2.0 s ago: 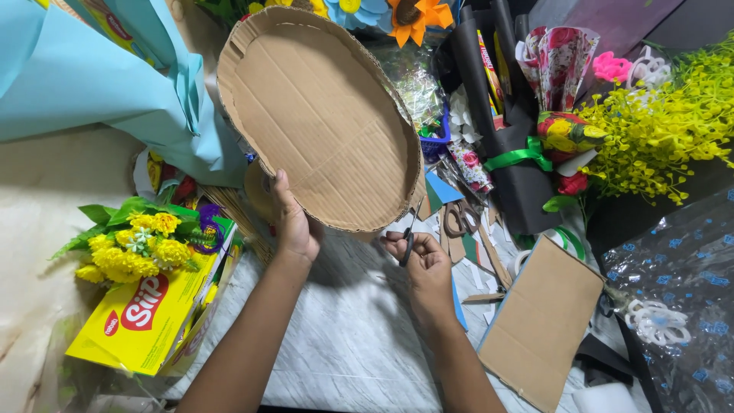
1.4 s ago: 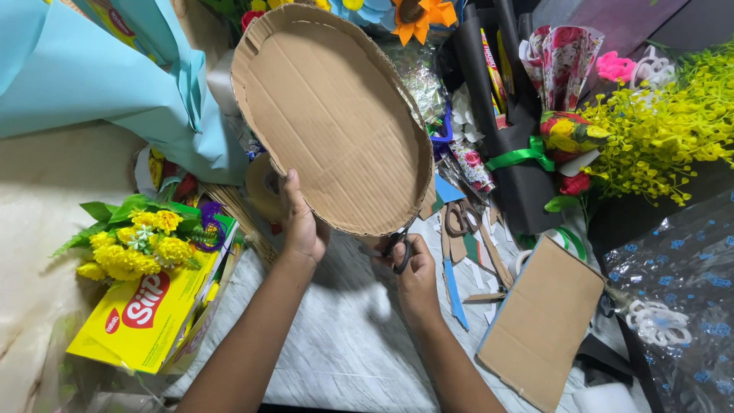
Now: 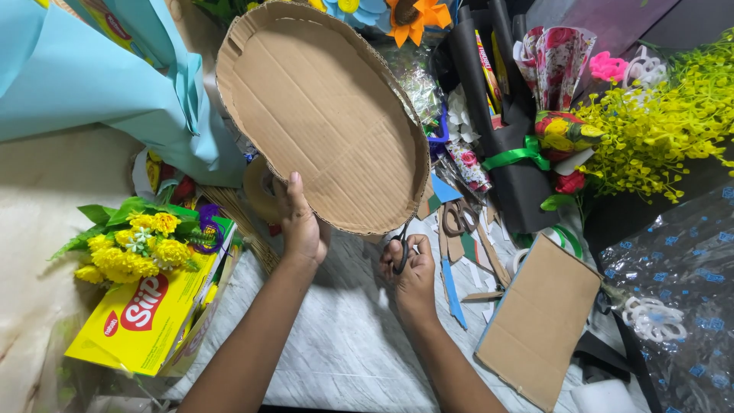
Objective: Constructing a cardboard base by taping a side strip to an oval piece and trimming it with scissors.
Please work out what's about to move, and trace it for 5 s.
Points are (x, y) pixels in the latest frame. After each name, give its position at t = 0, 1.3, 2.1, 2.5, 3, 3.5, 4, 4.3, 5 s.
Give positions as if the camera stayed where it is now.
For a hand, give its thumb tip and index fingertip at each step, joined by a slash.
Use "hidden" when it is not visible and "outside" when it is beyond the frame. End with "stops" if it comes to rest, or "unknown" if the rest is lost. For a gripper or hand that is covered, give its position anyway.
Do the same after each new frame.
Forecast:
left hand: (292, 178)/(278, 179) (319, 185)/(288, 170) (327, 183)/(288, 169) (331, 185)/(295, 166) (335, 191)/(300, 171) (334, 187)/(296, 170) (329, 188)/(294, 173) (327, 189)/(296, 174) (329, 189)/(293, 169)
right hand: (394, 239)/(402, 246) (388, 247)/(405, 249) (391, 245)/(417, 245) (396, 244)/(422, 240) (400, 244)/(430, 239) (401, 242)/(414, 241) (407, 243)/(411, 236) (403, 251)/(416, 246) (405, 243)/(417, 242)

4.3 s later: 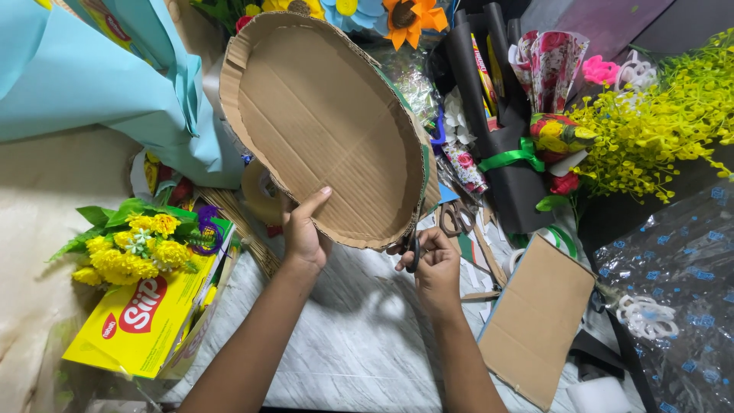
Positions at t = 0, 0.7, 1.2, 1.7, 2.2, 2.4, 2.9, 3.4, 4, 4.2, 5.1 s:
oval cardboard tray: (325, 130) (322, 121) (324, 122) (329, 121) (336, 124) (337, 127) (341, 130) (343, 130) (346, 131) (344, 131) (353, 134)
black-handled scissors: (414, 239) (413, 237) (415, 240) (421, 238) (431, 237) (430, 236) (435, 236) (439, 235) (441, 235) (439, 234) (446, 234)
left hand: (328, 189)/(296, 175) (330, 189)/(294, 169) (332, 185)/(290, 163) (337, 188)/(299, 165) (340, 191)/(302, 167) (340, 191)/(301, 167) (343, 195)/(308, 172) (345, 197)/(306, 173) (342, 200)/(304, 182) (342, 197)/(301, 177) (349, 196)/(311, 173)
right hand: (403, 252)/(416, 246) (405, 243)/(417, 242) (404, 244)/(417, 245) (413, 241)/(427, 248) (423, 239)/(433, 244) (423, 237)/(434, 245) (426, 237)/(439, 244) (433, 235)/(441, 240) (432, 235)/(446, 240) (430, 236)/(448, 240) (442, 234)/(456, 235)

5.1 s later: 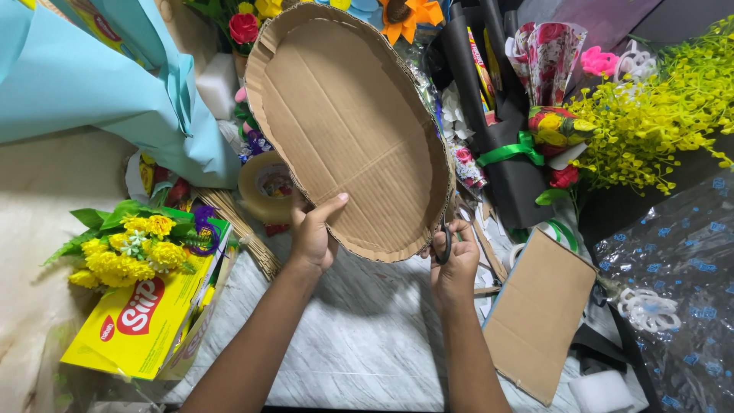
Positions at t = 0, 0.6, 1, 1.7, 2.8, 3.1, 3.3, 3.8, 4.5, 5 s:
oval cardboard tray: (347, 132) (353, 138) (351, 136) (355, 139) (364, 140) (391, 154) (377, 143) (365, 142) (375, 137) (377, 138)
black-handled scissors: (444, 231) (446, 230) (445, 228) (448, 227) (456, 225) (485, 220) (493, 219) (466, 220) stops
left hand: (345, 194)/(306, 172) (344, 204)/(310, 185) (342, 207)/(313, 188) (348, 202)/(321, 193) (355, 208)/(329, 195) (378, 209)/(347, 189) (363, 207)/(328, 195) (356, 197)/(316, 170) (338, 189)/(315, 160) (326, 192)/(315, 157)
right hand: (439, 231)/(453, 231) (442, 230)/(456, 231) (437, 229)/(456, 233) (442, 228)/(459, 233) (453, 223)/(464, 227) (492, 225)/(484, 229) (491, 225)/(491, 219) (435, 227)/(473, 216) (442, 228)/(470, 213) (447, 227)/(469, 215)

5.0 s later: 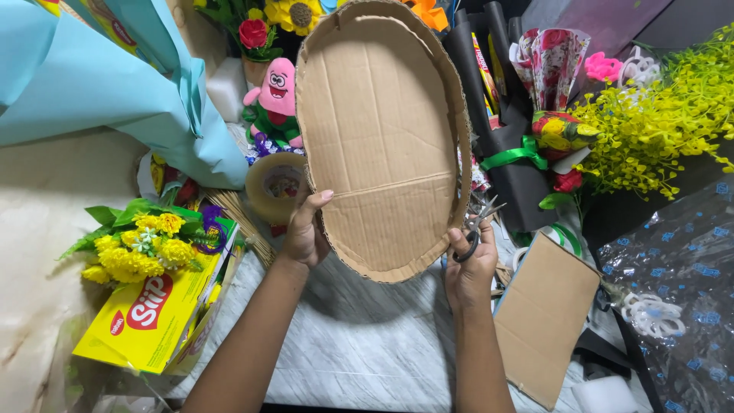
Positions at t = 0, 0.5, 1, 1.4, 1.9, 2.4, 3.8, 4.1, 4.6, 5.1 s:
oval cardboard tray: (383, 140) (417, 179) (418, 180) (415, 177) (416, 177) (407, 173) (402, 173) (403, 173) stops
black-handled scissors: (475, 225) (510, 228) (507, 228) (505, 229) (503, 228) (499, 228) (485, 224) (486, 224) (489, 225) (496, 224)
left hand: (332, 192)/(322, 158) (353, 211)/(343, 168) (354, 212)/(343, 169) (354, 210)/(344, 166) (364, 208)/(351, 161) (365, 212)/(343, 166) (364, 212)/(340, 168) (363, 214)/(338, 171) stops
right hand: (451, 228)/(473, 217) (492, 223)/(510, 222) (486, 222)/(499, 218) (489, 222)/(505, 224) (474, 223)/(504, 221) (469, 225)/(496, 220) (455, 224)/(483, 218) (456, 225)/(487, 217) (461, 224)/(489, 220) (469, 223)/(497, 216)

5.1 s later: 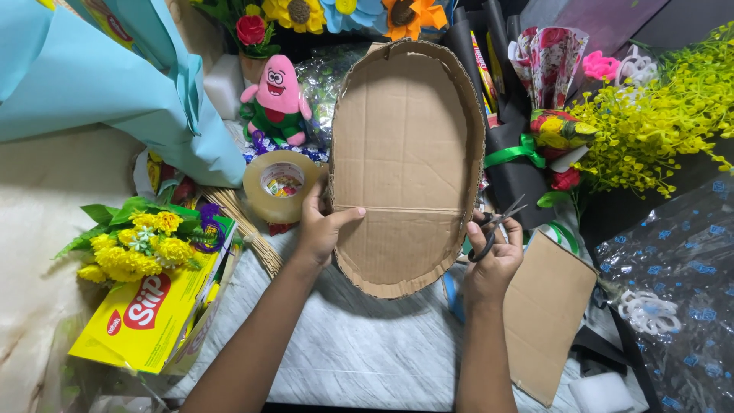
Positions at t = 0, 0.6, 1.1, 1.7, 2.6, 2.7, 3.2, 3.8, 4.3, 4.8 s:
oval cardboard tray: (406, 169) (415, 168) (405, 171) (406, 171) (405, 171) (398, 166) (372, 145) (367, 165) (363, 152) (365, 156)
black-handled scissors: (494, 223) (504, 228) (495, 225) (500, 226) (495, 224) (504, 226) (467, 226) (497, 224) (489, 227) (486, 233)
left hand: (365, 214)/(339, 173) (365, 212)/(347, 177) (369, 208)/(334, 173) (370, 210)/(337, 173) (365, 211)/(341, 176) (360, 205)/(335, 177) (338, 183)/(308, 179) (337, 209)/(338, 186) (381, 237)/(375, 200) (392, 241)/(392, 200)
right hand: (467, 222)/(495, 215) (476, 223)/(500, 220) (464, 223)/(496, 214) (472, 224)/(503, 220) (462, 220)/(492, 216) (474, 222)/(498, 220) (437, 231)/(462, 213) (494, 218)/(482, 207) (469, 221)/(485, 216) (458, 226)/(483, 219)

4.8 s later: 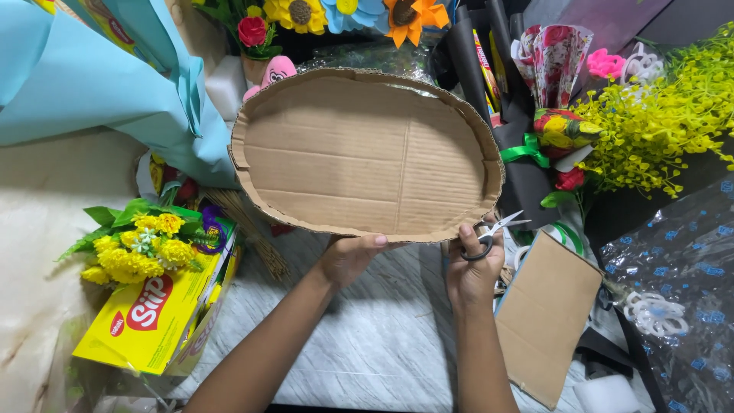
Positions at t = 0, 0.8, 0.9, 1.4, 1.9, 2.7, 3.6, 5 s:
oval cardboard tray: (366, 156) (351, 146) (357, 149) (372, 155) (353, 147) (345, 146) (358, 156) (361, 156)
black-handled scissors: (489, 233) (480, 226) (486, 224) (487, 229) (452, 225) (429, 261) (451, 221) (448, 225)
left hand: (394, 241)/(394, 200) (365, 216)/(368, 186) (369, 219)/(373, 190) (391, 236)/(395, 199) (371, 223)/(370, 191) (369, 213)/(365, 185) (389, 233)/(386, 201) (391, 233)/(389, 201)
right hand: (460, 227)/(485, 219) (465, 218)/(475, 217) (467, 220)/(479, 218) (465, 218)/(483, 216) (431, 222)/(447, 222) (410, 272)/(424, 262) (444, 221)/(433, 229) (443, 222)/(438, 235)

